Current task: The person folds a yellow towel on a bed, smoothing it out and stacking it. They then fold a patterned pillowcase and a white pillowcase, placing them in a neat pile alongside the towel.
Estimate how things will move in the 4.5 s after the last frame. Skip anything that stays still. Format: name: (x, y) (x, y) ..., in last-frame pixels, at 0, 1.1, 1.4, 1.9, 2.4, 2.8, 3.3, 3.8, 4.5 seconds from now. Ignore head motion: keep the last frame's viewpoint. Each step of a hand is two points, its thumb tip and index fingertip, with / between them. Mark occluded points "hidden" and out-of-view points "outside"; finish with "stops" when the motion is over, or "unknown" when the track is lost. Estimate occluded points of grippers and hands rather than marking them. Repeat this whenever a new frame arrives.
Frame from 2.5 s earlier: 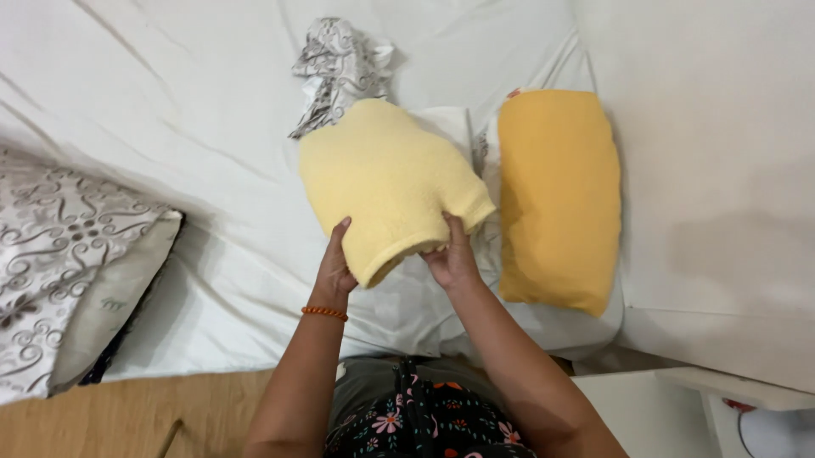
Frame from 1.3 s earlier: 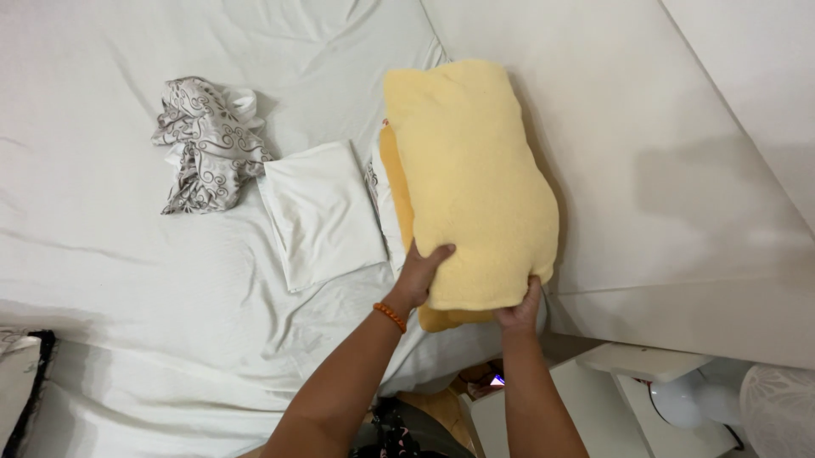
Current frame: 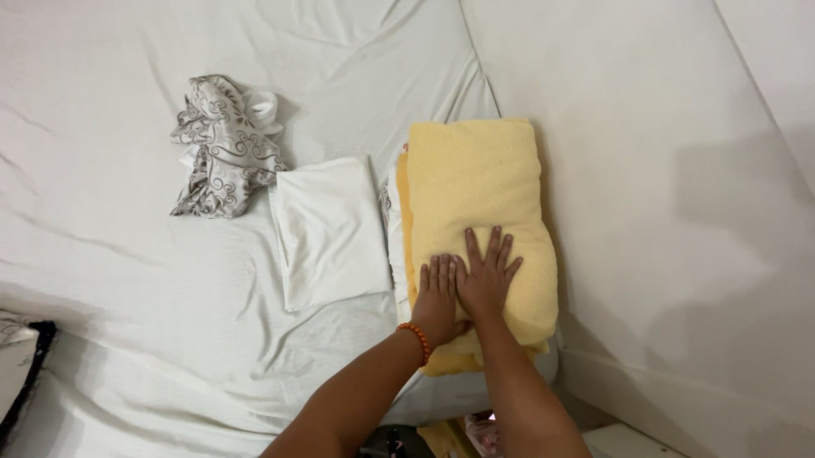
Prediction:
pale yellow towel: (481, 229) (439, 199) stops
grey patterned pillowcase: (224, 149) (224, 149) (224, 149) (224, 149) (204, 157) (200, 208) (209, 270) (173, 283) (152, 305)
left hand: (472, 324)/(452, 262) (268, 319)/(223, 281) (221, 295)/(181, 262) (184, 247)/(170, 225) (176, 242)/(134, 220) (170, 266)/(141, 259) (97, 312)/(141, 309) outside outside
right hand: (456, 257)/(469, 229) (284, 313)/(265, 285) (235, 288)/(219, 259) (218, 228)/(217, 205) (169, 220)/(173, 201) (183, 259)/(173, 253) (154, 314)/(158, 266) (70, 286)/(84, 284) (77, 269)/(86, 273)

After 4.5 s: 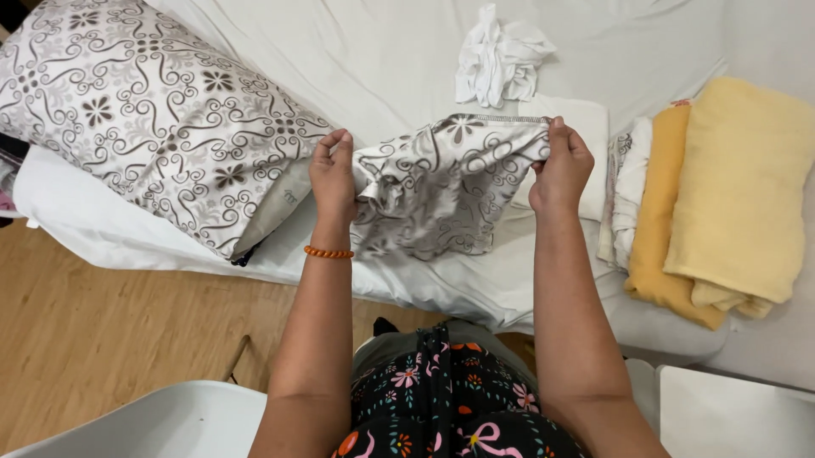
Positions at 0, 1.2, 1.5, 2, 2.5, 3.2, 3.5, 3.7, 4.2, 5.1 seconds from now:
grey patterned pillowcase: (439, 184) (477, 183) (468, 196) (477, 196) (473, 205) (481, 200) (466, 182) (476, 196) (490, 187) (468, 224)
left hand: (346, 136)/(345, 134) (434, 130)/(447, 134) (466, 133)/(469, 125) (495, 181)/(486, 170) (438, 138)/(443, 143) (428, 158)/(426, 148) (424, 134)/(434, 141) (459, 189)/(436, 183) (486, 200)/(462, 177) (464, 178)/(452, 186)
right hand: (558, 121)/(545, 128) (512, 158)/(516, 126) (492, 177)/(480, 163) (519, 143)/(496, 147) (536, 141)/(518, 154) (535, 155)/(536, 143) (531, 178)/(543, 152) (558, 135)/(540, 136) (549, 154)/(533, 141) (526, 156)/(512, 159)

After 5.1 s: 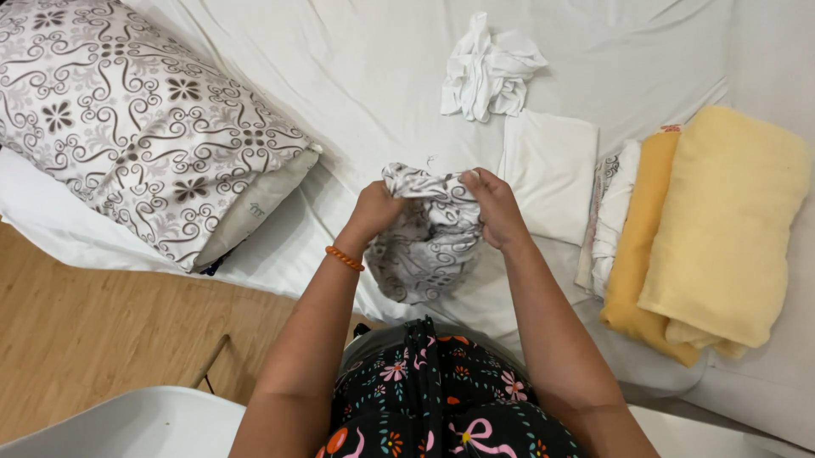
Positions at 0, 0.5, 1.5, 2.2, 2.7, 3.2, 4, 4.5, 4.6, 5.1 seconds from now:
grey patterned pillowcase: (427, 234) (432, 228) (456, 243) (432, 215) (424, 212) (431, 211) (423, 234) (403, 199) (399, 190) (382, 204)
left hand: (411, 190)/(404, 197) (400, 204)/(390, 204) (457, 232)/(444, 191) (407, 174)/(412, 174) (414, 177)/(429, 190) (428, 209)/(422, 177) (422, 194)/(418, 193) (372, 107)/(389, 136) (360, 91)/(381, 126) (367, 106)/(391, 133)
right hand: (471, 171)/(459, 173) (475, 204)/(468, 191) (463, 179)/(449, 193) (476, 184)/(467, 186) (479, 183)/(488, 174) (485, 185)/(470, 192) (440, 186)/(431, 187) (402, 208)/(424, 182) (409, 212)/(419, 198) (396, 248)/(413, 221)

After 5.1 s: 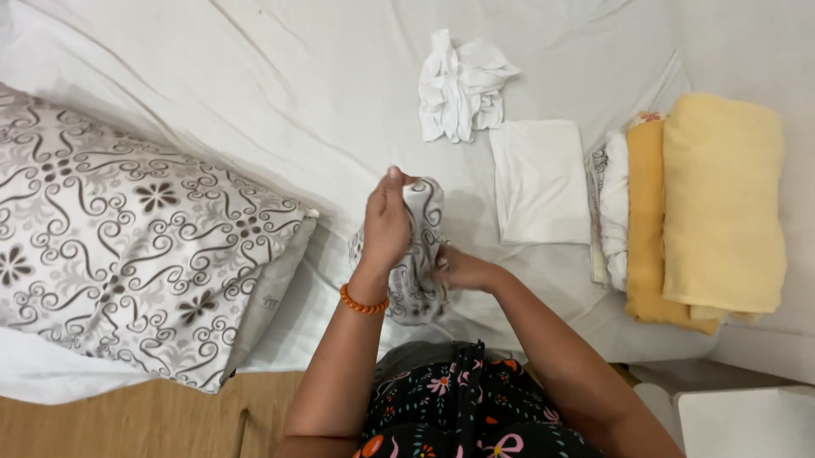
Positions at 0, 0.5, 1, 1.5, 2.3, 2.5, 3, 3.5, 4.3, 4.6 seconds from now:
grey patterned pillowcase: (414, 252) (411, 212) (469, 229) (490, 219) (477, 240) (473, 243) (477, 246) (492, 252) (482, 263) (489, 267)
left hand: (394, 170)/(419, 187) (292, 141)/(311, 140) (453, 240)/(460, 222) (441, 208)/(441, 207) (450, 238)/(446, 206) (445, 236)/(440, 201) (488, 245)/(491, 228) (490, 231)/(490, 229) (479, 232)/(473, 205) (476, 239)/(482, 211)
right hand: (430, 286)/(435, 249) (471, 205)/(465, 206) (492, 206)/(472, 204) (559, 191)/(556, 187) (513, 186)/(504, 191) (524, 184)/(509, 186) (512, 204)/(505, 208) (543, 207)/(530, 207) (499, 229)/(497, 227) (514, 219)/(508, 222)

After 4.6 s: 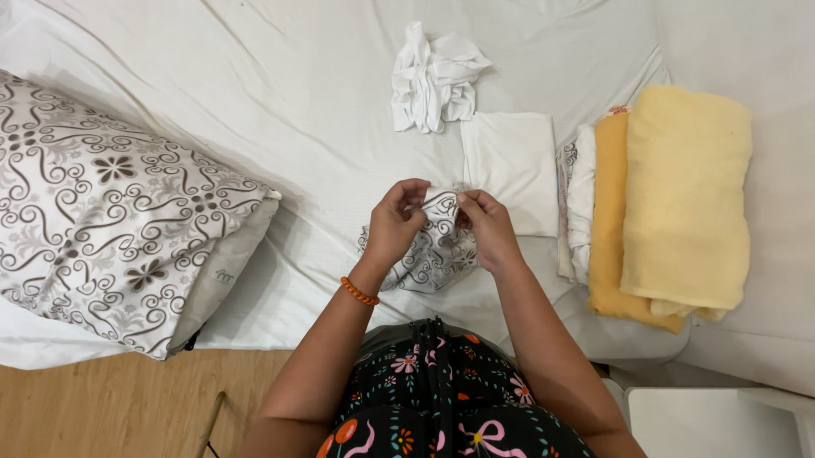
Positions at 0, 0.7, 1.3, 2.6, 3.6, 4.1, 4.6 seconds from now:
grey patterned pillowcase: (436, 242) (422, 246) (418, 244) (401, 95) (426, 170) (433, 145) (434, 171)
left hand: (422, 214)/(427, 186) (423, 214)/(426, 223) (411, 194)/(409, 195) (204, 132)/(213, 138) (361, 248)/(357, 243) (403, 248)/(401, 231) (357, 217)/(362, 218)
right hand: (460, 196)/(455, 199) (440, 195)/(439, 197) (434, 203)/(433, 197) (448, 156)/(461, 132) (462, 250)/(460, 238) (406, 249)/(401, 239) (450, 237)/(449, 227)

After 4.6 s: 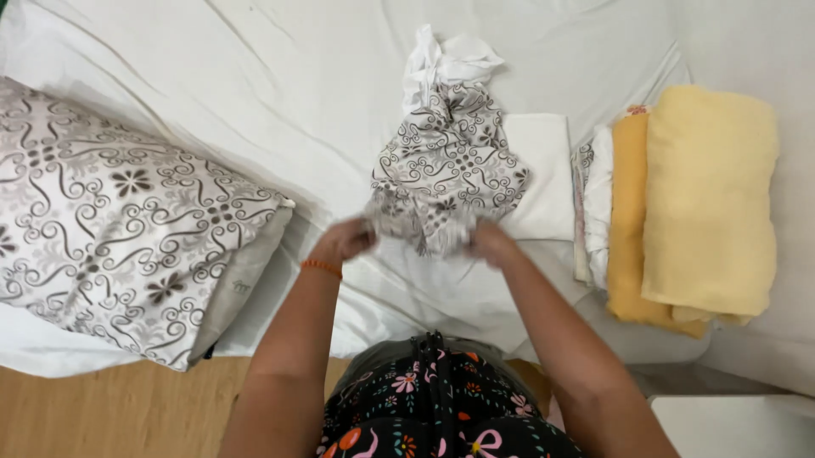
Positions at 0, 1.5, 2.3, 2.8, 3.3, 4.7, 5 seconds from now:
grey patterned pillowcase: (448, 172) (365, 152) (383, 141) (465, 188) (447, 211) (416, 182) (453, 162)
left hand: (371, 220)/(376, 221) (338, 265)/(341, 259) (430, 234)/(430, 213) (395, 190)/(386, 179) (387, 223)/(380, 205) (413, 200)/(370, 163) (363, 226)/(345, 207)
right hand: (465, 239)/(464, 229) (488, 228)/(505, 214) (466, 216)/(455, 207) (545, 186)/(593, 156) (502, 167)/(486, 149) (454, 159)/(442, 147) (569, 125)/(568, 105)

